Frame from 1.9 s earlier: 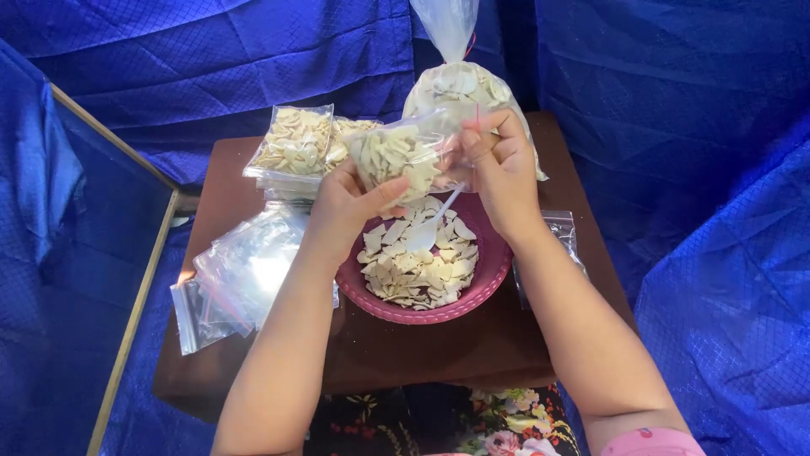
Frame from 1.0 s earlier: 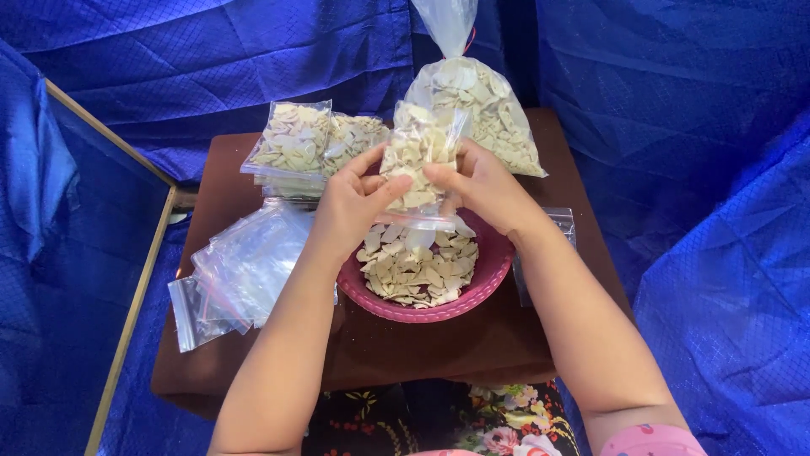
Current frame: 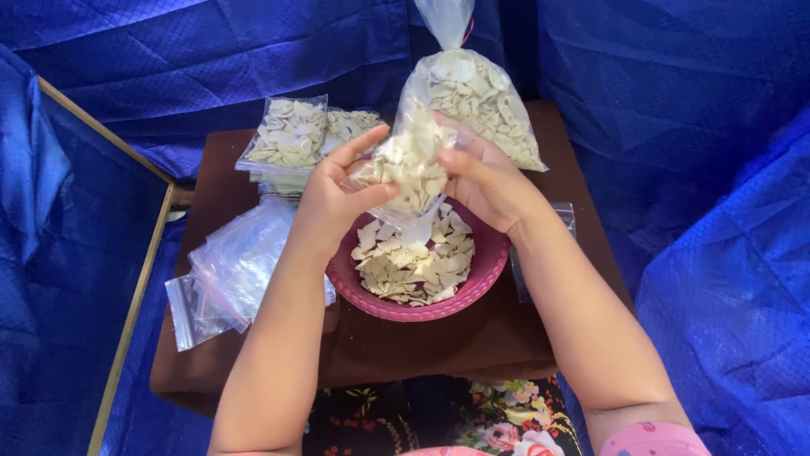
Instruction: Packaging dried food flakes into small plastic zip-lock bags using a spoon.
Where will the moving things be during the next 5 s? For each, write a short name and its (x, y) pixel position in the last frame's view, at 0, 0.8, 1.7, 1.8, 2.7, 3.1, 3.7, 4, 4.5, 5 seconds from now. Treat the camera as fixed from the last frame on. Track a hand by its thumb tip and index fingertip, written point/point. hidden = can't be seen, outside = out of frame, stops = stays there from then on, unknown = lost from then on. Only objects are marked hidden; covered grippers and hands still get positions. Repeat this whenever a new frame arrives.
small zip bag full of flakes: (409, 167) (395, 159) (402, 170) (401, 182) (340, 115) (347, 136) (344, 126) stops
white plastic spoon: (418, 231) (418, 231) (418, 231) (418, 231) (418, 231) (418, 231) (418, 231) (418, 231) (442, 243) (405, 202)
left hand: (399, 191)/(383, 127) (374, 164)/(360, 141) (384, 177)/(347, 109) (381, 189)/(371, 159) (307, 142)/(308, 126) (323, 153)/(319, 142) (311, 146)/(305, 133) (394, 204)/(401, 188) (415, 234)/(431, 219) (306, 290)/(246, 247)
right hand: (437, 154)/(425, 115) (435, 163)/(438, 145) (430, 172)/(425, 133) (430, 173)/(424, 139) (351, 90)/(347, 61) (335, 145)/(350, 105) (370, 148)/(346, 102) (429, 215)/(422, 209) (478, 238)/(475, 244) (432, 210)/(428, 202)

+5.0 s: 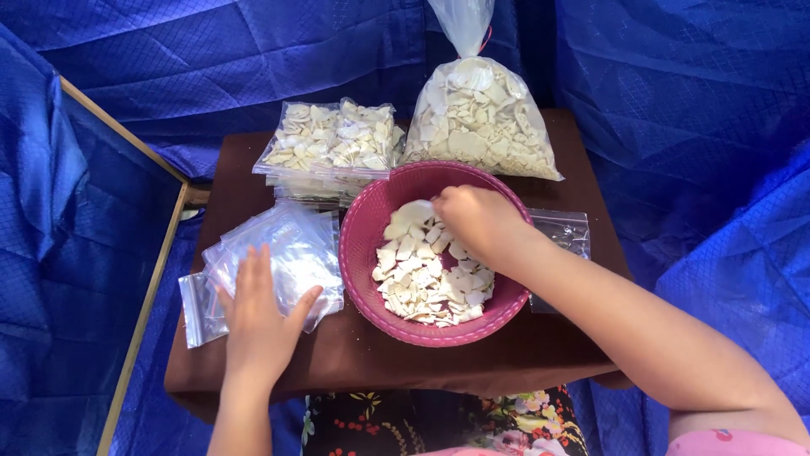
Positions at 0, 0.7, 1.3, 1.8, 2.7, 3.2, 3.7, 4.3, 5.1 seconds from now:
white plastic spoon: (421, 212) (431, 212) (441, 250) stops
clear zip bag with red seal line: (281, 260) (273, 226) (395, 240) (385, 266) (435, 219) (435, 212) (428, 212) (429, 212) (416, 207)
empty clear zip bag: hidden (274, 227) (376, 214) (363, 240) (302, 218) (271, 255) stops
left hand: (319, 295)/(262, 251) (264, 277)/(269, 249) (346, 237)/(377, 232) (324, 244)/(354, 260) (263, 227)/(262, 217) (247, 259)/(192, 219) (426, 174)/(429, 166) (422, 185)/(428, 167) (425, 201)/(396, 198)
right hand: (447, 218)/(443, 210) (462, 209)/(457, 209) (467, 249)/(465, 248) (423, 266)/(415, 247) (457, 227)/(459, 177) (472, 223)/(479, 178) (432, 206)/(419, 131) (431, 188)/(433, 142) (435, 188)/(430, 149)

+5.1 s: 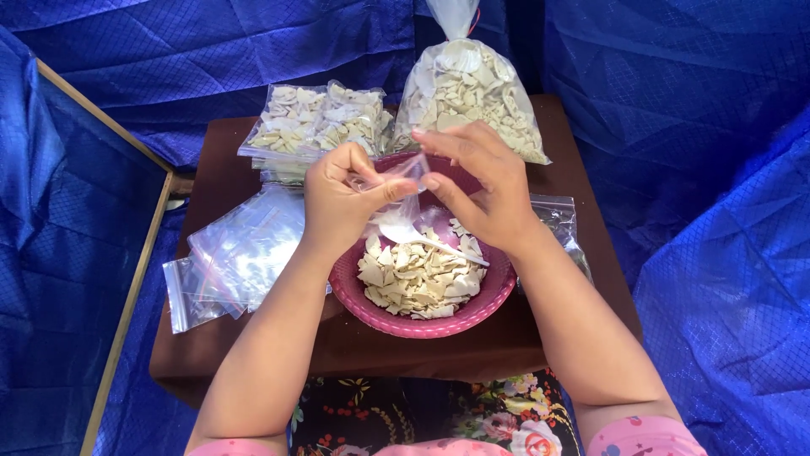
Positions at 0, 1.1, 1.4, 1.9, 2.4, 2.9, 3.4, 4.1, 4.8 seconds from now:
white plastic spoon: (415, 237) (415, 237) (415, 237) (415, 237) (415, 237) (415, 237) (415, 237) (403, 236) (402, 251)
clear zip bag with red seal line: (400, 193) (420, 193) (403, 188) (415, 166) (433, 136) (424, 173) (410, 168) (386, 181) (387, 154)
left hand: (409, 187)/(380, 184) (420, 192)/(414, 165) (391, 160)/(385, 153) (430, 199)/(396, 124) (384, 161)/(364, 114) (389, 175)/(342, 91) (434, 201)/(409, 149) (385, 155)/(363, 111) (399, 166)/(390, 148)
right hand: (418, 172)/(413, 132) (428, 172)/(410, 185) (448, 155)/(430, 176) (435, 194)/(417, 175) (489, 168)/(455, 93) (463, 196)/(430, 158) (447, 157)/(452, 135) (439, 248)/(435, 238) (433, 241)/(413, 248)

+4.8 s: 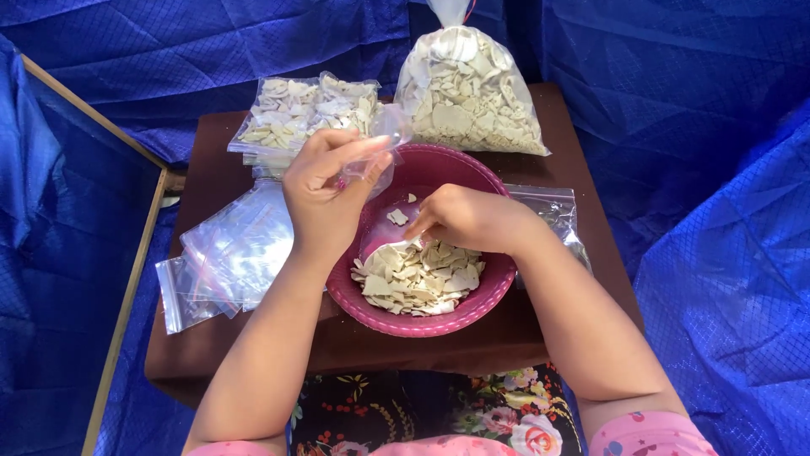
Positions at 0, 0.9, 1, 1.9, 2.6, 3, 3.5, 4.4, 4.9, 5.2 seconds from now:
white plastic spoon: (397, 246) (425, 233) (428, 223) (416, 141) (390, 156) (418, 113) (434, 97) (403, 113) (397, 144) (398, 133)
clear zip bag with red seal line: (380, 146) (399, 174) (398, 179) (399, 208) (397, 197) (425, 148) (435, 134) (408, 157) (412, 180) (417, 174)
left hand: (392, 158)/(383, 140) (384, 152)/(389, 138) (382, 157)/(386, 138) (401, 196)/(399, 165) (393, 169)/(400, 136) (403, 195)/(397, 142) (414, 205)/(410, 144) (408, 143)/(416, 99) (421, 184)/(430, 166) (419, 176)/(421, 139)
right hand: (430, 235)/(409, 242) (453, 229)/(434, 220) (457, 215)/(438, 206) (450, 142)/(447, 120) (410, 173)/(408, 147) (446, 105)/(455, 91) (460, 88)/(479, 69) (434, 124)/(425, 100) (426, 151)/(430, 132) (429, 173)/(438, 118)

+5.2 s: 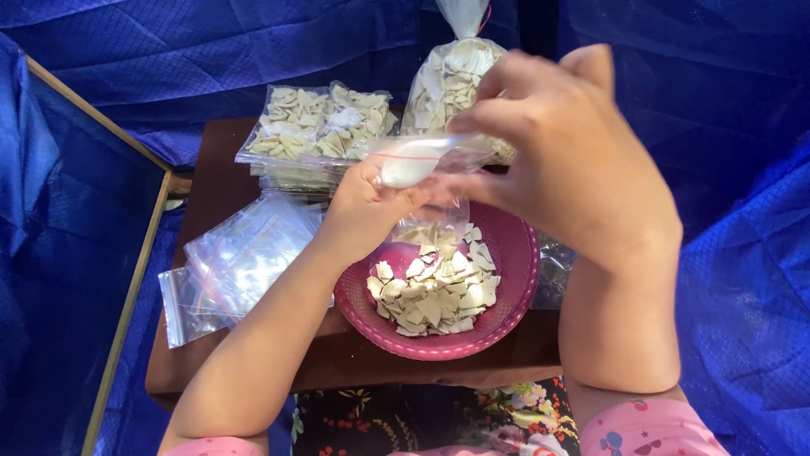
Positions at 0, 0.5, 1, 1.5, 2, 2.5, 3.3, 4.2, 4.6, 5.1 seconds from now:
white plastic spoon: (418, 160) (428, 144) (423, 152) (431, 156) (433, 178) (493, 161) (396, 254) (483, 118) (472, 138) (477, 152)
clear zip bag with red seal line: (430, 193) (438, 171) (427, 171) (434, 177) (435, 201) (400, 177) (388, 153) (423, 212) (426, 212) (448, 197)
left hand: (432, 193)/(434, 153) (452, 245)/(437, 186) (443, 242)/(451, 173) (440, 261)/(448, 174) (417, 171)/(426, 152) (393, 148)/(383, 133) (352, 122)/(371, 108) (429, 196)/(435, 164) (427, 195)/(437, 156) (439, 174)/(455, 152)
right hand: (444, 195)/(457, 138) (459, 130)/(476, 118) (458, 137)/(466, 119) (469, 145)/(471, 122) (463, 160)/(466, 138) (543, 151)/(537, 142) (420, 233)/(417, 238) (553, 110)/(523, 92) (523, 127)/(503, 113) (531, 139)/(512, 139)

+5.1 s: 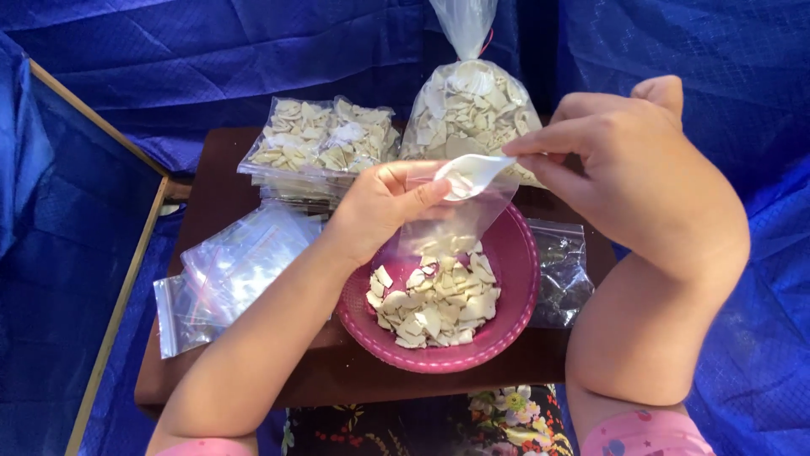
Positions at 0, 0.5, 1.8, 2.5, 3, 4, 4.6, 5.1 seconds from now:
white plastic spoon: (481, 171) (440, 175) (428, 216) (432, 192) (444, 229) (410, 263) (462, 174) (447, 163)
clear zip bag with red seal line: (451, 213) (449, 213) (434, 218) (442, 221) (408, 180) (408, 195) (406, 202) (421, 209)
left hand: (443, 191)/(459, 169) (447, 204)/(454, 137) (440, 192)/(447, 163) (462, 218)/(464, 187) (391, 140)/(419, 143) (412, 158)/(426, 156) (424, 200)/(422, 152) (431, 203)/(435, 162)
right hand: (533, 161)/(515, 160) (483, 170)/(470, 161) (455, 223)/(460, 200) (467, 186)/(464, 169) (471, 210)/(474, 220) (439, 238)/(429, 251) (536, 170)/(500, 161) (499, 158)/(479, 153)

